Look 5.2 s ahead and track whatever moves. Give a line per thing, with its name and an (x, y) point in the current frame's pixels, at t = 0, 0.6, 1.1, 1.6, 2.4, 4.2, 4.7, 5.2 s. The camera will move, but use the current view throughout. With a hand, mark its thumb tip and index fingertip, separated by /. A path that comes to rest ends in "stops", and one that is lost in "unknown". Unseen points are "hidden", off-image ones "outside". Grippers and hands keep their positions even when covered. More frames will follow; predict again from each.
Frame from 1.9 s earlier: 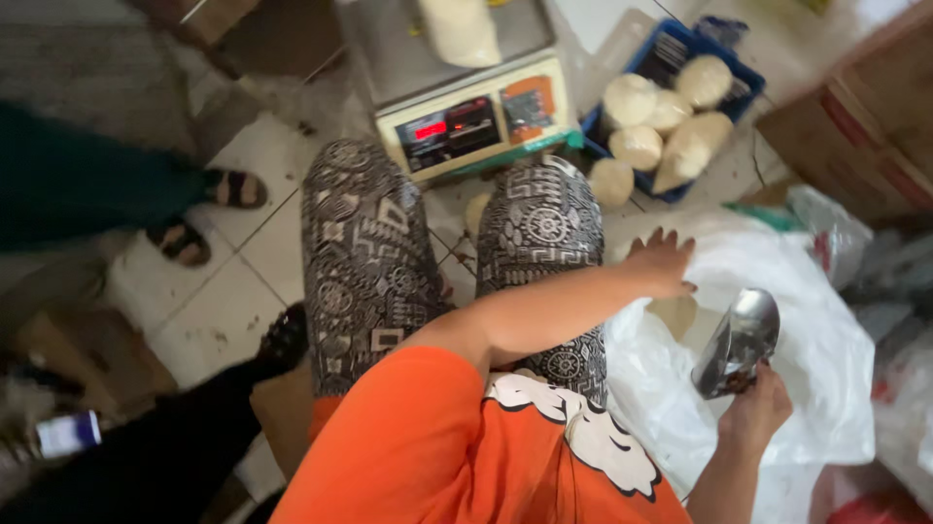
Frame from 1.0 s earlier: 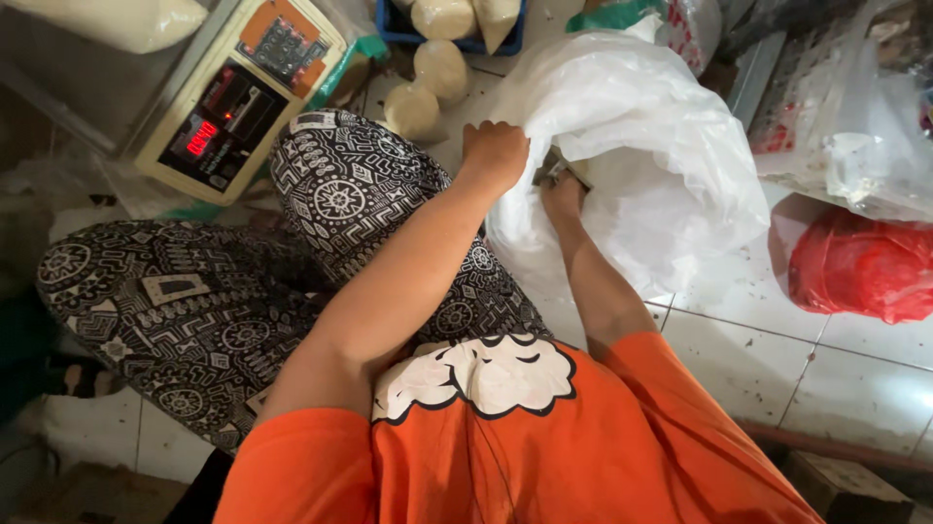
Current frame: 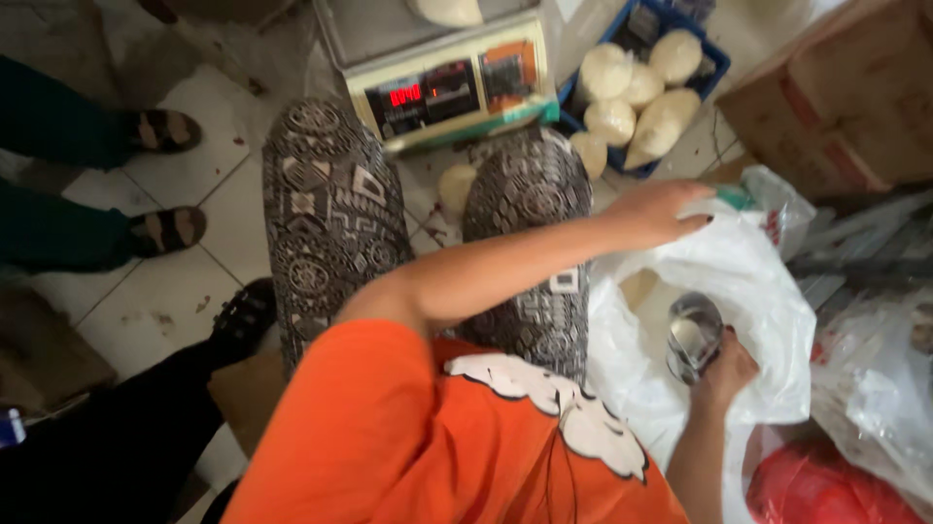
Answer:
metal scoop: (692, 335) (624, 2) outside outside (710, 297) hidden outside (693, 335)
small clear bag filled with sugar: (448, 10) outside outside outside (460, 12) outside outside (453, 4)
large white plastic sack: (700, 320) (676, 304) stops
left hand: (692, 221)/(702, 191) outside outside outside outside outside outside outside
right hand: (727, 331)/(722, 335) outside/(692, 36) outside outside (745, 310)/(740, 324) unknown

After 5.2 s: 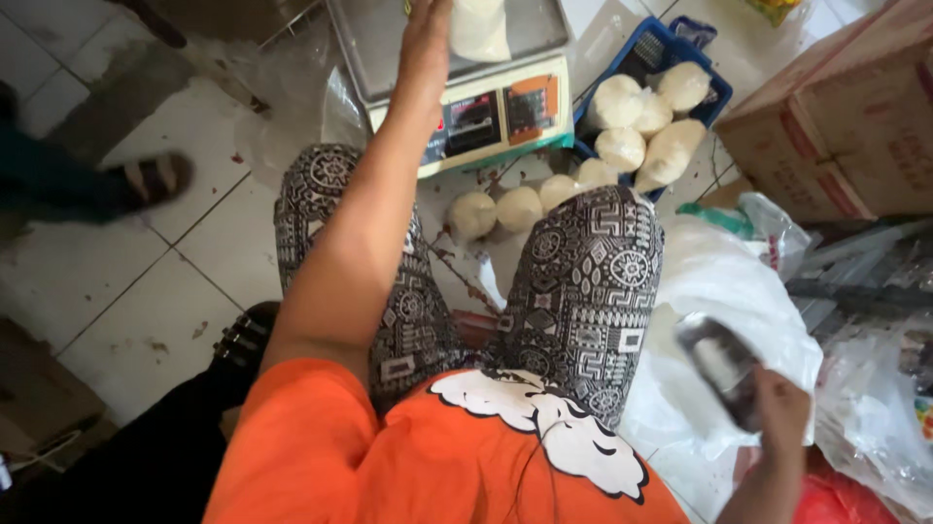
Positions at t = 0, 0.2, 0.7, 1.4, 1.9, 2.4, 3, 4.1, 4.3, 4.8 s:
metal scoop: (719, 367) (678, 351) hidden hidden (659, 325) stops
small clear bag filled with sugar: (478, 26) (481, 29) outside outside (608, 145) (630, 281) (622, 270) (624, 275) (609, 278) (611, 287)
left hand: (443, 0)/outside (444, 10)/outside (470, 13)/outside outside (615, 197)/(570, 67) (639, 281)/(627, 231) (633, 267)/(622, 225) (639, 309)/(640, 231) (664, 277)/(661, 235) (647, 258)/(653, 231)
right hand: (756, 362)/(748, 381) (697, 362)/(700, 370) (696, 186)/(714, 146) outside (669, 49)/(660, 35) (766, 232)/(768, 219) outside (693, 272)/(695, 267) (690, 260)/(689, 260) (680, 262)/(669, 234)

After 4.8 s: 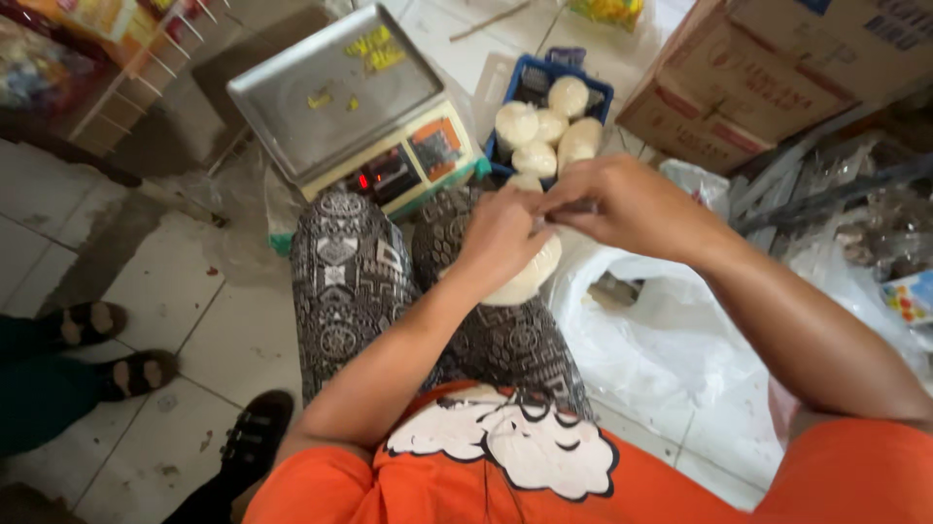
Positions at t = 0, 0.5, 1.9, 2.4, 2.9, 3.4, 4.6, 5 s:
small clear bag filled with sugar: (525, 265) (519, 267) (506, 266) (481, 245) (471, 230) (471, 227) (578, 240) (589, 229)
left hand: (552, 231)/(549, 207) (548, 222)/(542, 210) (514, 213)/(530, 208) (472, 186)/(475, 176) (464, 175)/(461, 165) (468, 199)/(464, 185) (589, 211)/(584, 208) (592, 222)/(594, 209)
right hand: (559, 222)/(543, 203) (578, 226)/(553, 207) (539, 210)/(535, 196) (485, 216)/(489, 188) (478, 194)/(478, 179) (486, 193)/(483, 181) (601, 238)/(606, 221) (614, 217)/(622, 209)

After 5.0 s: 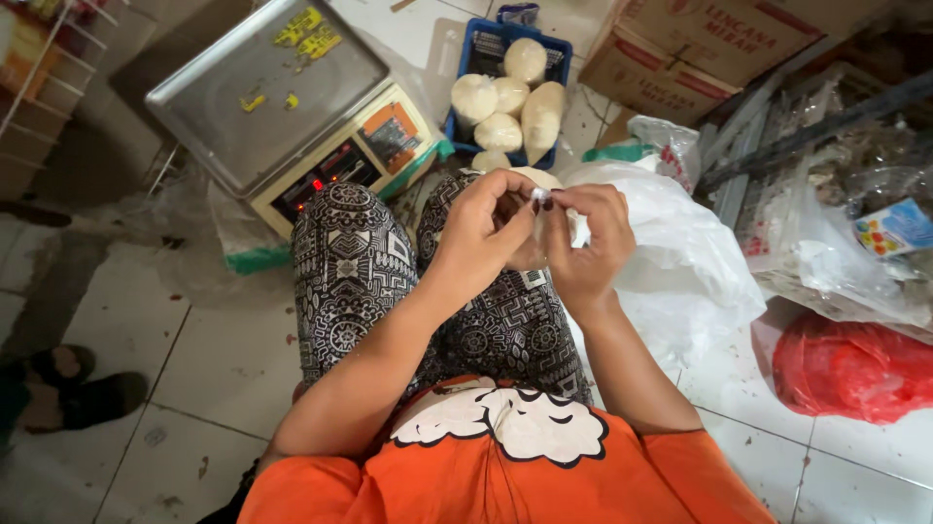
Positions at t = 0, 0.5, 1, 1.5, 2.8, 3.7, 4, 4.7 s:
small clear bag filled with sugar: (531, 221) (514, 227) (506, 206) (491, 241) (490, 271) (572, 57) (532, 62) (508, 85)
left hand: (532, 213)/(532, 198) (511, 214)/(515, 196) (504, 210)/(503, 189) (492, 211)/(498, 204) (489, 274)/(495, 235) (430, 141)/(430, 126) (433, 141)/(435, 131) (508, 188)/(515, 164)
right hand: (553, 204)/(558, 196) (531, 207)/(538, 194) (519, 194)/(530, 197) (505, 206)/(522, 200) (479, 260)/(471, 260) (586, 22)/(583, 27) (537, 84)/(544, 87) (568, 222)/(566, 204)

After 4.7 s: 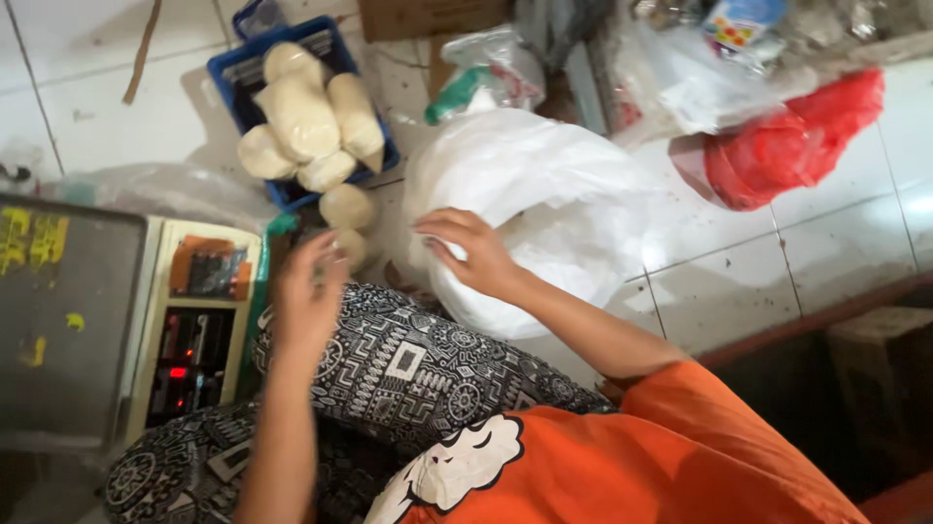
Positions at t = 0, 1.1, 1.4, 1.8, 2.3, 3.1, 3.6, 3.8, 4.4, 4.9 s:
empty clear plastic bag: hidden (651, 65) (643, 85) (573, 98) (394, 238) (346, 250) (309, 258) (287, 260) (296, 258) (297, 257)
left hand: (350, 262)/(340, 232) (498, 211)/(501, 152) (501, 210)/(498, 151) (526, 214)/(497, 150) (307, 262)/(305, 249) (197, 276)/(197, 280) (325, 284)/(306, 267) (256, 287)/(258, 276) (265, 274)/(272, 262) (279, 272)/(272, 264)
right hand: (434, 244)/(418, 231) (651, 92)/(650, 86) (657, 71)/(654, 70) (597, 139)/(600, 134) (476, 217)/(480, 203) (465, 154)/(480, 161) (314, 259)/(307, 245) (317, 249)/(321, 240) (333, 260)/(317, 241) (315, 242)/(305, 215)

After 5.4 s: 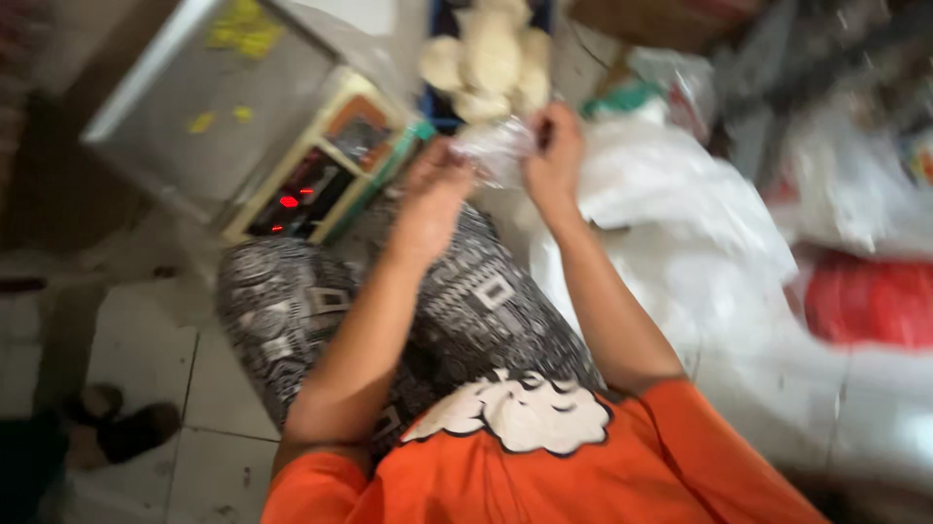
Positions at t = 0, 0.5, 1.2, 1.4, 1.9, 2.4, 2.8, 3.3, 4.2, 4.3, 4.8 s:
metal scoop: (607, 205) (607, 205) (607, 205) (607, 205) (607, 205) (607, 205) (607, 205) (583, 205) hidden hidden hidden
large white plastic sack: (663, 240) (663, 240) (629, 184) (626, 175) (660, 194) (650, 173) (631, 183) (635, 175) (659, 195) (655, 196) (682, 194)
empty clear plastic bag: (493, 150) (512, 168) (519, 101) (511, 113) (533, 110) (507, 153) (494, 158) (483, 172) (494, 199) (492, 201) (546, 191)
left hand: (467, 171)/(466, 150) (484, 180)/(485, 161) (544, 166)/(553, 130) (541, 167)/(553, 124) (591, 191)/(579, 123) (567, 158)/(570, 137) (553, 162)/(545, 139) (571, 201)/(519, 143) (564, 211)/(542, 183) (569, 207)/(546, 183) (607, 209)/(610, 196)
right hand: (526, 137)/(532, 121) (541, 173)/(553, 148) (619, 172)/(612, 132) (615, 139)/(620, 110) (682, 180)/(683, 160) (658, 147)/(679, 116) (564, 264)/(559, 254) (583, 228)/(587, 225) (604, 228)/(613, 221) (599, 227)/(607, 220) (596, 216)/(597, 213)

